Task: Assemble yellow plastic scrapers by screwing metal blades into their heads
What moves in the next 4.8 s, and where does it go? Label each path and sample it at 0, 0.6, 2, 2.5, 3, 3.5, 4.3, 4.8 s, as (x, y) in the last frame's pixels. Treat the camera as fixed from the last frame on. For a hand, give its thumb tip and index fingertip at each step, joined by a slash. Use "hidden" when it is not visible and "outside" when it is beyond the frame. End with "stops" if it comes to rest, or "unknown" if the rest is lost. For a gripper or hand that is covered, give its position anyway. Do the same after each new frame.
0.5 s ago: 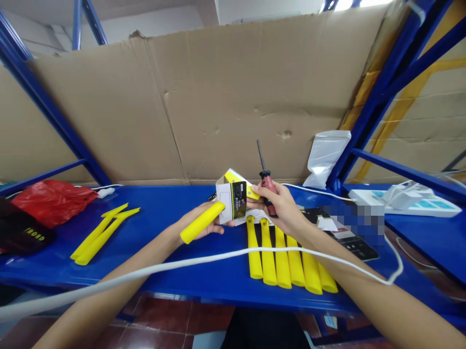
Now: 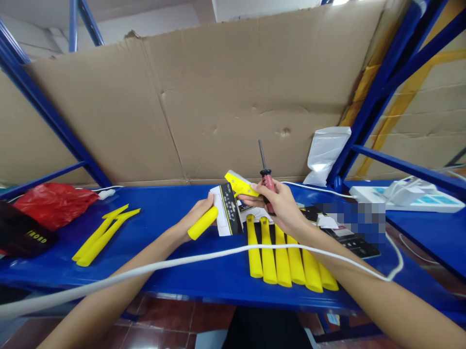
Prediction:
red-handled screwdriver: (267, 176) (262, 178) (271, 175) (270, 174) (263, 178) (258, 183) (256, 189) (254, 189)
yellow plastic scraper: (217, 210) (217, 209) (223, 212) (226, 209) (212, 211) (219, 221) (242, 231) (237, 235)
black and white card sleeve: (226, 210) (225, 202) (237, 193) (240, 192) (223, 192) (231, 204) (246, 211) (244, 211)
left hand: (215, 193)/(227, 206) (224, 200)/(226, 200) (227, 203)/(229, 225) (235, 213)/(229, 203) (220, 192)/(217, 201) (231, 199)/(230, 215) (250, 265)/(251, 235) (238, 264)/(238, 235)
right hand: (246, 184)/(259, 186) (243, 188)/(255, 192) (245, 188)/(261, 189) (246, 188)/(263, 189) (247, 180)/(248, 190) (241, 197)/(254, 199) (253, 196)/(263, 200) (251, 196)/(262, 199)

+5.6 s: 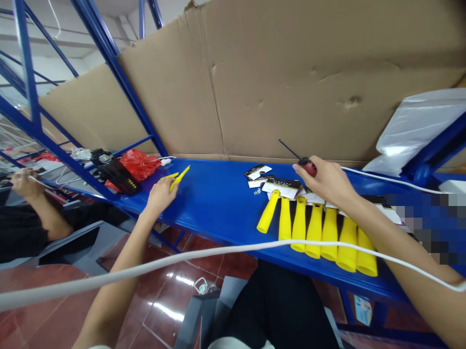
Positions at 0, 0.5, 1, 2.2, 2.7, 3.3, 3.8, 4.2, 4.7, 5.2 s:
red-handled screwdriver: (303, 161) (307, 158) (320, 157) (326, 170) (321, 126) (282, 158) (272, 168) (277, 164) (277, 172) (289, 156)
yellow plastic scraper: (175, 182) (213, 161) (250, 163) (245, 169) (246, 180) (247, 187) (247, 192) (246, 186) (243, 178) (244, 186)
metal scraper blade: hidden hidden hidden hidden (305, 151) (287, 175) (272, 195) (266, 182) (259, 168) (259, 168)
left hand: (178, 183)/(177, 180) (215, 158)/(217, 159) (259, 157)/(258, 160) (257, 168)/(257, 169) (261, 178)/(263, 170) (269, 186)/(272, 186) (271, 187)/(275, 187) (267, 177)/(268, 181) (260, 167)/(256, 169) (266, 177)/(266, 173)
right hand: (294, 167)/(312, 173) (296, 163)/(305, 172) (318, 175)/(329, 168) (326, 190)/(335, 181) (296, 152)/(318, 148) (265, 175)/(286, 171) (260, 179)/(273, 173) (259, 174)/(282, 174) (261, 169)/(267, 186) (266, 164)/(280, 167)

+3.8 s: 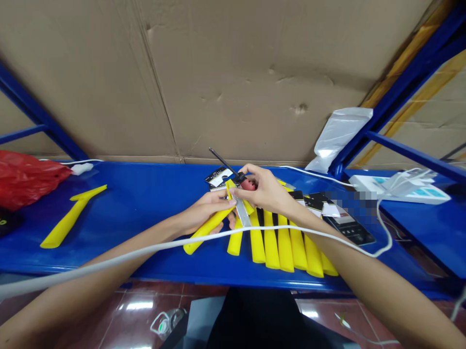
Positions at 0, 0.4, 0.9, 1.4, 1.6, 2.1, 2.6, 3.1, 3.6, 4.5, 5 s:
red-handled screwdriver: (239, 177) (244, 173) (246, 184) (256, 164) (247, 171) (237, 183) (280, 165) (281, 181) (279, 163) (274, 159) (246, 180)
yellow plastic scraper: (214, 219) (211, 212) (207, 200) (209, 208) (208, 208) (205, 216) (201, 207) (201, 207) (204, 216) (205, 216) (208, 216)
metal scraper blade: (241, 210) (234, 195) (224, 180) (224, 179) (223, 181) (225, 190) (214, 176) (214, 174) (225, 194) (224, 190) (223, 185)
yellow plastic clamp plate: (283, 184) (283, 184) (283, 184) (283, 184) (283, 184) (283, 184) (283, 184) (276, 180) (283, 179) (260, 147) (234, 184)
left hand: (240, 201)/(243, 199) (234, 190)/(234, 192) (226, 178)/(219, 178) (232, 188)/(230, 182) (226, 177)/(228, 185) (230, 179)/(226, 197) (220, 170)/(216, 188) (218, 168)/(215, 186) (232, 183)/(227, 198) (234, 186)/(228, 202) (236, 192)/(229, 201)
right hand: (226, 193)/(240, 183) (225, 187)/(250, 185) (228, 183)/(236, 201) (233, 174)/(246, 176) (231, 179)/(246, 179) (225, 194)/(249, 194) (271, 178)/(287, 174) (274, 192)/(292, 185) (275, 171)/(284, 168) (253, 160)/(259, 169) (231, 196)/(254, 195)

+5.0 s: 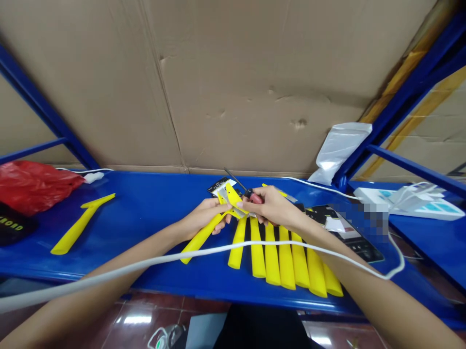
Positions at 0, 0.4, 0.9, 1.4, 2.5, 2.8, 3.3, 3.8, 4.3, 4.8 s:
red-handled screwdriver: (248, 192) (246, 194) (247, 196) (250, 191) (251, 191) (252, 191) (249, 191) (255, 192) (261, 192) (261, 203)
yellow plastic scraper: (210, 227) (215, 229) (214, 230) (214, 227) (213, 231) (214, 231) (214, 229) (217, 217) (228, 221) (232, 241)
metal scraper blade: (225, 197) hidden hidden hidden (241, 205) (240, 202) (240, 201) (241, 194) (252, 196) hidden
yellow plastic clamp plate: (234, 198) (234, 202) (236, 207) (235, 204) (236, 208) (235, 207) (234, 205) (237, 199) (249, 200) (251, 215)
left hand: (238, 204)/(231, 212) (241, 212)/(237, 215) (240, 208)/(236, 223) (240, 208)/(236, 214) (237, 207)/(235, 225) (239, 209)/(234, 225) (238, 207)/(235, 223) (230, 195)/(237, 206) (226, 209)/(226, 209) (225, 212)/(227, 211)
right hand: (233, 208)/(255, 207) (232, 216)/(254, 208) (232, 213)/(255, 209) (234, 208)/(248, 206) stops

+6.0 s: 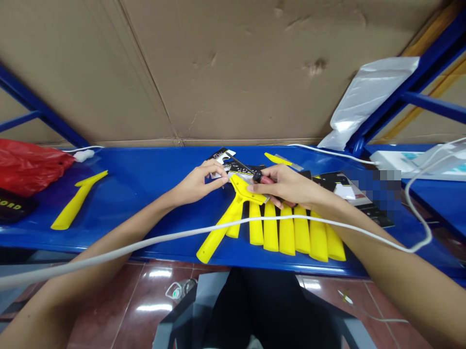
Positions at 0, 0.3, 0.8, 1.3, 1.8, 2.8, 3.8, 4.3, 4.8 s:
red-handled screwdriver: (257, 175) (256, 177) (252, 177) (254, 174) (268, 158) (255, 171) stops
yellow plastic scraper: (226, 219) (225, 222) (225, 228) (226, 225) (230, 195) (223, 215) (224, 217) (224, 221) (228, 224)
yellow plastic clamp plate: (246, 189) (247, 194) (247, 197) (245, 193) (248, 169) (240, 185) stops
left hand: (228, 180)/(227, 181) (236, 189)/(238, 188) (242, 203)/(251, 204) (232, 188)/(242, 183) (224, 187)/(223, 185) (232, 179)/(228, 179) (230, 185)/(231, 183) (225, 191)/(230, 188) (227, 194)/(231, 190)
right hand: (240, 192)/(271, 186) (236, 193)/(270, 187) (234, 196)/(260, 191) (236, 192)/(264, 186) (245, 171)/(256, 170) (232, 186)/(252, 186) (233, 189)/(252, 188) (234, 187)/(255, 187) (237, 188)/(258, 188)

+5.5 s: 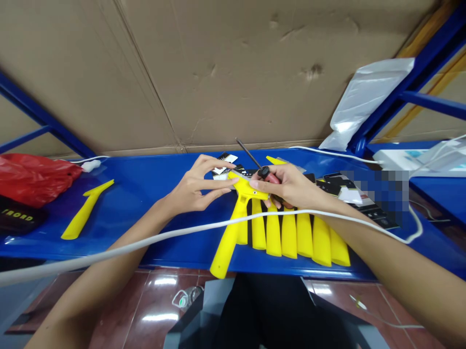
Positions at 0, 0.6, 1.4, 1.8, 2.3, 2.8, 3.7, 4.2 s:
red-handled screwdriver: (263, 172) (278, 157) (276, 157) (275, 159) (276, 158) (275, 158) (277, 157) (286, 157)
yellow plastic scraper: (233, 225) (236, 184) (238, 175) (235, 177) (235, 175) (234, 175) (234, 175) (200, 170)
metal scraper blade: (253, 171) (261, 160) (261, 162) (257, 166) (256, 164) (257, 163) (256, 163) (219, 130)
yellow plastic clamp plate: (248, 188) (255, 164) (255, 164) (251, 168) (250, 167) (251, 166) (251, 167) (218, 139)
left hand: (230, 191)/(240, 184) (242, 192)/(252, 161) (235, 185)/(260, 171) (229, 185)/(258, 174) (233, 184)/(255, 177) (229, 183)/(257, 175) (231, 186)/(254, 179) (212, 156)/(208, 143)
right hand: (245, 185)/(255, 186) (253, 164)/(262, 166) (256, 162)/(264, 171) (256, 169)/(258, 170) (255, 168)/(259, 170) (254, 170)/(257, 170) (254, 168)/(258, 170) (274, 139)/(268, 160)

